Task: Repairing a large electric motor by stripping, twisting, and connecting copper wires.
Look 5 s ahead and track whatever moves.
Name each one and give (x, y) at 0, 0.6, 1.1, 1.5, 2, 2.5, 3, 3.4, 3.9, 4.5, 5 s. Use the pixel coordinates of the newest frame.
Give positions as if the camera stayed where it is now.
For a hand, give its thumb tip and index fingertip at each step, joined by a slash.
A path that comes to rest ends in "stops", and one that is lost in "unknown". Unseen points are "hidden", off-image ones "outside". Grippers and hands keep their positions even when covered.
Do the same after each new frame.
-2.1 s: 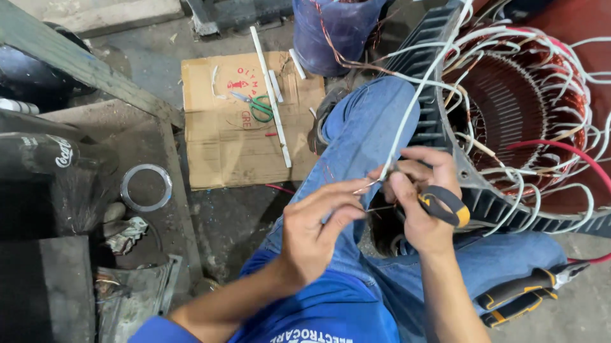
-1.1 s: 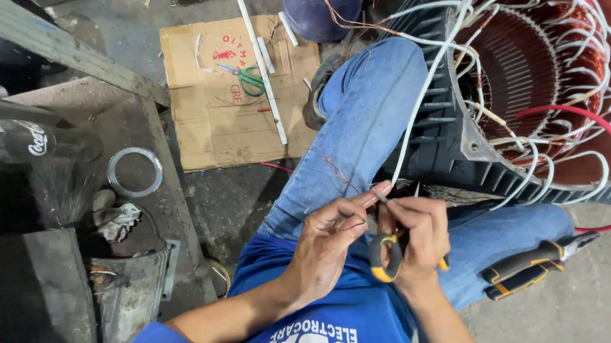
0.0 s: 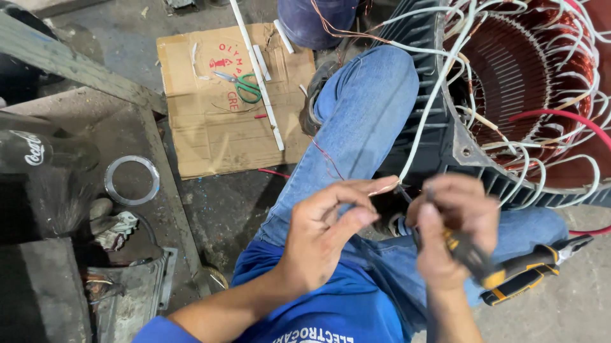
yellow and black scissors: (453, 244) (424, 248) (401, 242) (422, 243) (410, 246) (415, 253) (518, 215) outside (560, 277) (499, 256) (416, 266)
white-sleeved copper lead wires: (424, 119) (410, 117) (405, 116) (417, 120) (413, 112) (426, 115) (531, 135) outside (524, 56) (472, 108) (455, 120)
left hand: (369, 216)/(371, 214) (324, 177)/(351, 202) (335, 194)/(358, 224) (342, 195)/(363, 228) (345, 192)/(362, 226) (354, 197)/(369, 228) outside outside (574, 220)/(521, 195) (438, 106)/(432, 103) (450, 151)/(456, 174)
right hand: (420, 209)/(440, 195) (407, 207)/(419, 204) (392, 202)/(403, 199) (411, 203)/(420, 202) (399, 206)/(407, 202) (404, 210)/(410, 206) (511, 179)/(554, 144) outside (518, 237)/(549, 217) (473, 221)/(472, 216) (407, 241)/(383, 260)

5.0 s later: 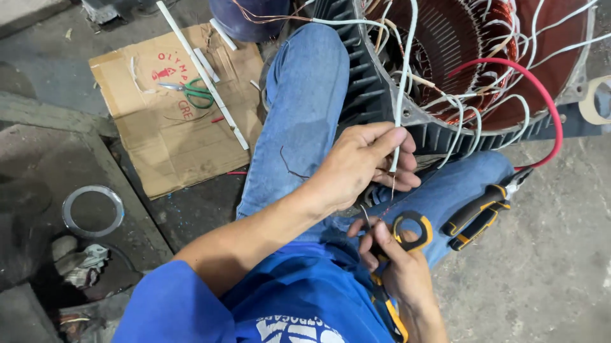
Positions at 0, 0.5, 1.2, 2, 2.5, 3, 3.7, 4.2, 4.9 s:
yellow and black scissors: (393, 246) (438, 188) (363, 141) (370, 207) (349, 189) (347, 187) (343, 176) (330, 175) (351, 201)
white-sleeved copper lead wires: (401, 100) (410, 99) (365, 78) (390, 104) (382, 101) (378, 105) (378, 103) (380, 111) (367, 93)
left hand: (401, 131)/(411, 151) (384, 150)/(372, 169) (323, 190)/(338, 175) (331, 196)/(345, 163) (326, 179)/(336, 160) (317, 175)/(326, 163) (312, 157)/(312, 150) (309, 156)/(312, 150) (313, 171)/(321, 168)
right hand: (381, 223)/(362, 245) (409, 166)/(402, 161) (345, 117)/(345, 119) (358, 180)/(359, 169) (339, 162)/(340, 157) (338, 159)/(338, 154) (335, 152)/(336, 149) (331, 154)/(332, 150) (345, 168)/(345, 162)

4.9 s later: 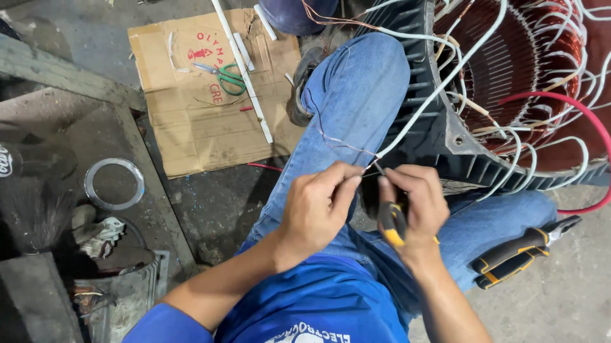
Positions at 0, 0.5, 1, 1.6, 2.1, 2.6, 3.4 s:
yellow and black scissors: (392, 217) (399, 228) (399, 265) (369, 297) stops
white-sleeved copper lead wires: (425, 103) (424, 99) (485, 126) (485, 126) (522, 176) (597, 195) outside
left hand: (354, 179)/(362, 177) (361, 186)/(373, 185) (367, 181)/(359, 154) (441, 257)/(409, 216) (501, 301)/(493, 264) (593, 184)/outside (608, 257)/outside
right hand: (384, 178)/(386, 172) (380, 228)/(385, 176) (405, 278)/(417, 231) (408, 270)/(411, 238) (466, 260)/(459, 243) (562, 247)/(532, 229) (610, 272)/(573, 258)

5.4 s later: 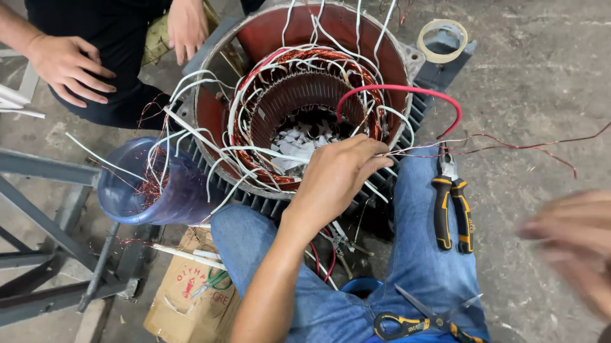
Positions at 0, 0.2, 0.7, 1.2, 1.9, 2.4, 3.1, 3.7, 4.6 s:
white-sleeved copper lead wires: (393, 154) (394, 158) (389, 163) (388, 157) (374, 164) (392, 186) (340, 161) (371, 172) (287, 58)
left hand: (387, 163)/(384, 156) (389, 169)/(393, 157) (382, 173)/(389, 162) (381, 163)/(375, 161) (371, 176)/(367, 172) (371, 203)/(389, 182) (335, 165)/(340, 156) (366, 186)/(364, 174) (287, 66)/(290, 52)
right hand: (508, 260)/(491, 236) (461, 194)/(459, 179) (450, 154)/(450, 139) (447, 134)/(442, 117) (433, 161)/(411, 145) (450, 195)/(416, 182) unknown

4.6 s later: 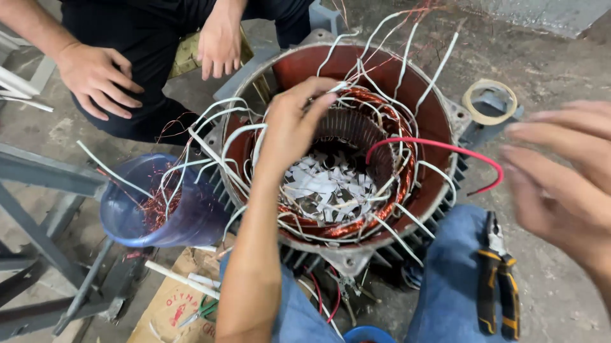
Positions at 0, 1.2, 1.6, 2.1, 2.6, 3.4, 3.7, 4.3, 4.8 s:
white-sleeved copper lead wires: (336, 89) (361, 42) (365, 43) (366, 43) (363, 50) stops
left hand: (342, 99)/(345, 85) (360, 49)/(363, 41) (363, 52)/(367, 44) (365, 55)/(366, 45) (363, 58)/(364, 51) (362, 58)/(364, 54) (363, 60)/(364, 61) stops
right hand: (506, 144)/(500, 139) (369, 43)/(362, 41) (371, 50)/(363, 43) (371, 45)/(367, 38) (371, 47)/(367, 43) (374, 14)/(372, 18) (371, 13)/(370, 20) (374, 25)/(370, 16) unknown

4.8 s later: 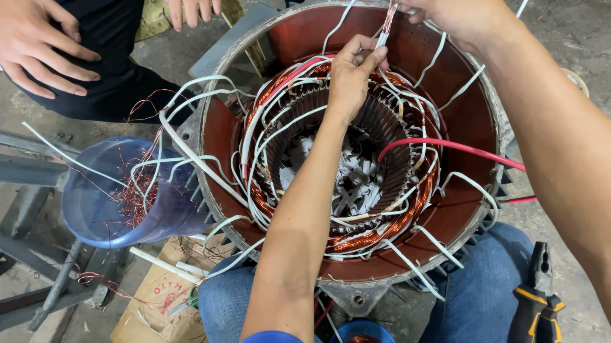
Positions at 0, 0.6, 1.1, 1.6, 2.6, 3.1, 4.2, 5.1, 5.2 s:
yellow and black pliers: (538, 297) (538, 297) (538, 297) (538, 297) (538, 297) (517, 296) (499, 242) (485, 218) (482, 217)
white-sleeved copper lead wires: (382, 40) (388, 42) (387, 44) (386, 28) (396, 28) (413, 52) (425, 155) (424, 169) (421, 169)
left hand: (383, 50)/(384, 51) (389, 50)/(393, 47) (387, 52)/(386, 26) (388, 35)/(390, 9) (398, 23)/(400, 15) (436, 52)/(438, 49) (432, 170)/(445, 155) (435, 189)/(446, 182) (434, 188)/(445, 174)

